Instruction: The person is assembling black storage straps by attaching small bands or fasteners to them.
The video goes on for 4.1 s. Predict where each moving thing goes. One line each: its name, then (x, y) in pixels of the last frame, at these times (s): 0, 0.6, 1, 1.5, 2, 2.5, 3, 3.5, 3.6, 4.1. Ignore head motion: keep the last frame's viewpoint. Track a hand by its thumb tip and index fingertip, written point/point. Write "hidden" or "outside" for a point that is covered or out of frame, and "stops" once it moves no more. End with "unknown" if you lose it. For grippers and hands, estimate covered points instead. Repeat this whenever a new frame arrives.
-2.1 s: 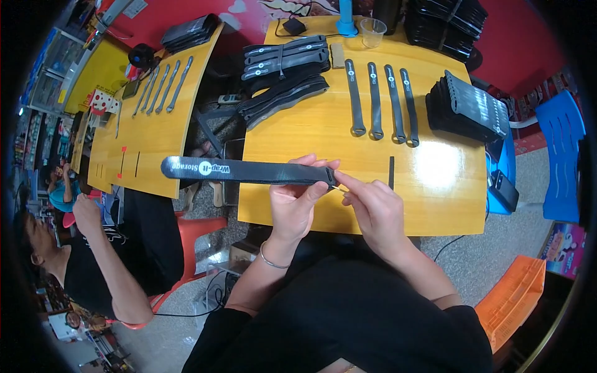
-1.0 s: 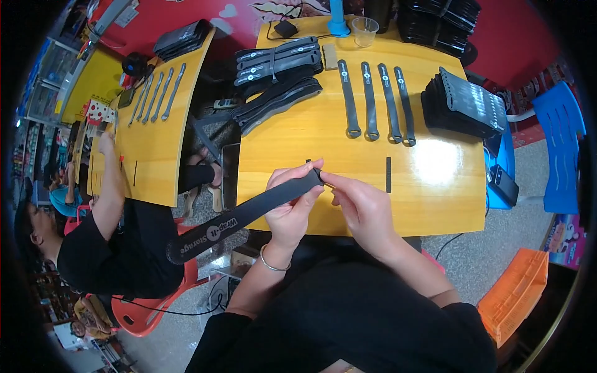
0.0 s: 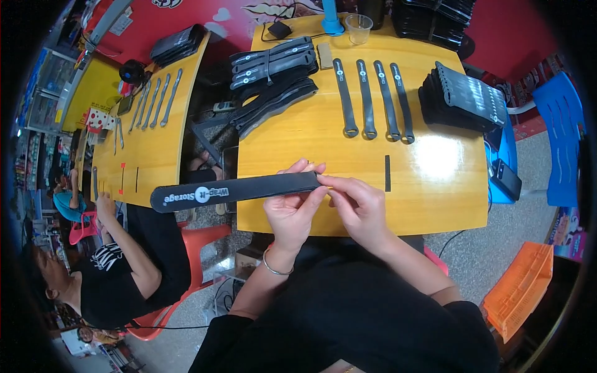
bunch of black logo straps: (237, 190) (256, 157) (251, 209) (255, 187) (259, 152) (263, 151) (277, 150) (290, 154) (289, 155) (316, 184)
thin wooden pick: hidden hidden hidden hidden (349, 185) (347, 184) (341, 193) (349, 203) (350, 205) (360, 218)
left hand: (326, 188)/(307, 158) (324, 188)/(313, 161) (325, 188)/(307, 167) (321, 192)/(313, 166) (320, 188)/(318, 165) (324, 192)/(324, 173) (323, 206)/(326, 193) (332, 209)/(336, 194) (333, 211)/(338, 194) (328, 237)/(328, 224)
right hand: (334, 188)/(325, 175) (341, 191)/(331, 181) (334, 195)/(324, 176) (342, 190)/(328, 179) (341, 201)/(337, 179) (332, 197)/(333, 186) (341, 193)/(341, 186) (335, 220)/(332, 203) (337, 217)/(337, 203) (348, 217)/(354, 212)

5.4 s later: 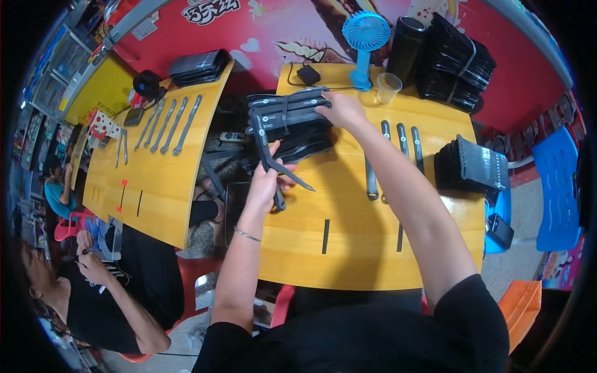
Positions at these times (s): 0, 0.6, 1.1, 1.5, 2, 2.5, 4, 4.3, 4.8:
bunch of black logo straps: (265, 159) (254, 164) (287, 191) (336, 248) (260, 241) (265, 220) (297, 235) (294, 233) (291, 236)
black strap with logo: (291, 174) (286, 187) (315, 209) (418, 256) (380, 140) (339, 148) (346, 159) stops
thin wooden pick: (341, 90) (341, 103) hidden hidden hidden (348, 180) hidden hidden hidden
left hand: (280, 155)/(278, 141) (276, 166)/(281, 156) (305, 190)/(314, 180) (329, 259)/(338, 252) (257, 243)/(274, 242) (265, 227)/(282, 213) (360, 253)/(336, 209) (359, 254)/(336, 211) (361, 255)/(339, 213)
right hand: (321, 109)/(327, 93) (348, 112)/(349, 105) (337, 242)/(329, 206) (446, 243)/(440, 242) (398, 139)/(397, 128) (358, 179)/(350, 169) (386, 259)/(383, 237) (384, 262)/(383, 237) (379, 261)/(378, 250)

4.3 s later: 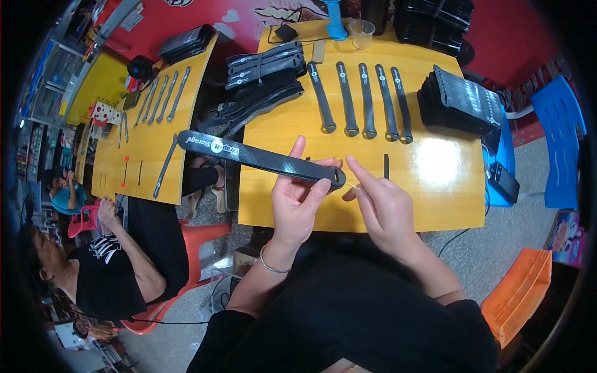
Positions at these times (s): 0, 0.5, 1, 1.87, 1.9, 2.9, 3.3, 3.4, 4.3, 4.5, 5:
bunch of black logo straps: (262, 159) (258, 162) (259, 197) (305, 125) (308, 128) (307, 112) (317, 133) (348, 166) (256, 208) (211, 197) (185, 186)
black strap with logo: hidden hidden hidden hidden hidden hidden hidden (362, 180) (423, 130) (286, 113) (256, 185)
left hand: (330, 179)/(304, 137) (333, 181)/(305, 138) (334, 184)/(305, 145) (331, 182)/(331, 150) (330, 184)/(334, 155) (333, 178)/(334, 161) (337, 193)/(338, 186) (332, 205)/(333, 197) (256, 233)/(263, 237) (214, 213)/(229, 214) (192, 195)/(205, 174)
right hand: (359, 190)/(353, 158) (355, 189)/(351, 175) (349, 185)/(346, 169) (346, 181)/(343, 176) (345, 183)/(342, 176) (342, 189)/(347, 172) (357, 179)/(356, 176) (376, 167)/(376, 164) (494, 86)/(482, 76) (358, 84)/(339, 72) (292, 213)/(285, 204)

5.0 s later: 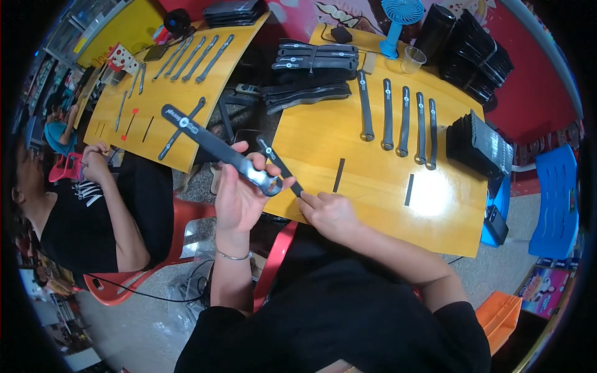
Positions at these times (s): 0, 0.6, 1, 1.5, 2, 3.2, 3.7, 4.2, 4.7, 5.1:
bunch of black logo straps: (220, 149) (291, 146) (294, 143) (297, 146) (306, 142) (319, 129) (302, 165) (304, 210) (308, 224) (297, 197)
left hand: (227, 162)/(248, 143) (334, 177)/(333, 152) (353, 184)/(346, 154) (361, 190)/(351, 159) (369, 190)/(358, 157) (370, 184)/(360, 146) (368, 182)/(365, 160) (368, 189)/(366, 168) stops
right hand: (314, 207)/(308, 197) (368, 208)/(361, 184) (370, 206)/(368, 182) (372, 207)/(369, 185) (376, 206)/(375, 185) (380, 191)/(375, 179) (380, 191)/(383, 183) (377, 195)/(376, 195) stops

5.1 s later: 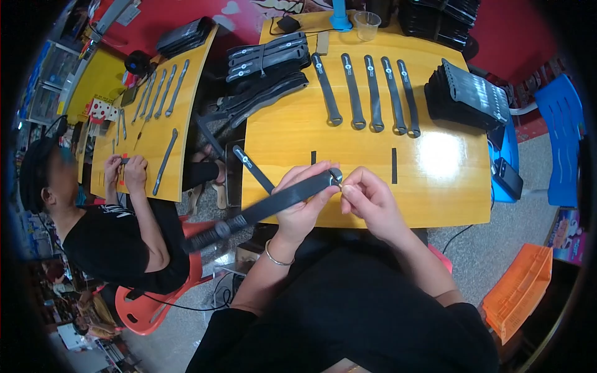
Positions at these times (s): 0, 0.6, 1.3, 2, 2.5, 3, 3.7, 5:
bunch of black logo straps: (264, 209) (269, 202) (270, 143) (342, 119) (334, 128) (348, 142) (358, 165) (347, 144)
thin wooden pick: (340, 187) (341, 183) hidden hidden hidden hidden (376, 212) hidden
left hand: (337, 183)/(330, 162) (338, 180)/(331, 159) (338, 174)/(333, 154) (358, 185)/(351, 185) (355, 194)/(353, 206) (364, 210)/(371, 219) (365, 201)/(376, 194) (345, 181)/(371, 188)
right hand: (348, 184)/(348, 187) (349, 183)/(349, 169) (350, 178)/(345, 170) (370, 185)/(369, 181) (378, 207)/(378, 187) (377, 204)/(373, 199) (371, 218)/(370, 193) (467, 168)/(468, 156)

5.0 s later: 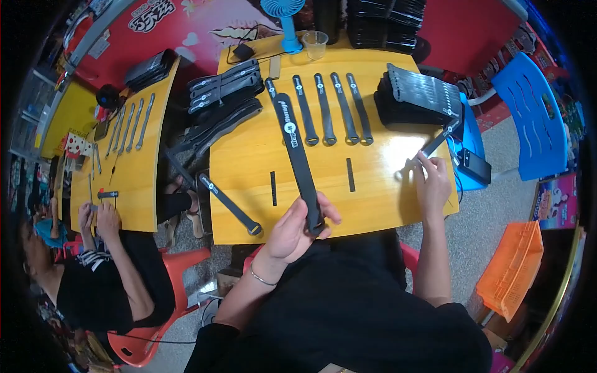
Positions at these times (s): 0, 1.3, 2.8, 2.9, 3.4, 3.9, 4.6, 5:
bunch of black logo straps: (298, 160) (445, 85) (422, 70) (421, 69) (409, 66) (407, 68) (283, 81) hidden
black strap with logo: (435, 145) (496, 123) (414, 173) stops
thin wooden pick: hidden hidden (467, 99) (467, 99) (469, 101) (467, 100) (521, 248) (491, 349)
stack of black strap sheets: (418, 97) (423, 98) (422, 99) (422, 99) (422, 99) (421, 99) (436, 95) (436, 95)
left hand: (300, 194)/(327, 198) (437, 96)/(428, 89) (421, 111)/(406, 77) (416, 112)/(404, 73) (403, 114)/(390, 67) (401, 114)/(390, 70) (315, 94)/(348, 152) unknown
right hand: (427, 165)/(425, 154) (529, 140)/(527, 140) (459, 99)/(466, 96) (458, 99)/(465, 97) (459, 98)/(461, 96) (458, 97)/(460, 95) unknown

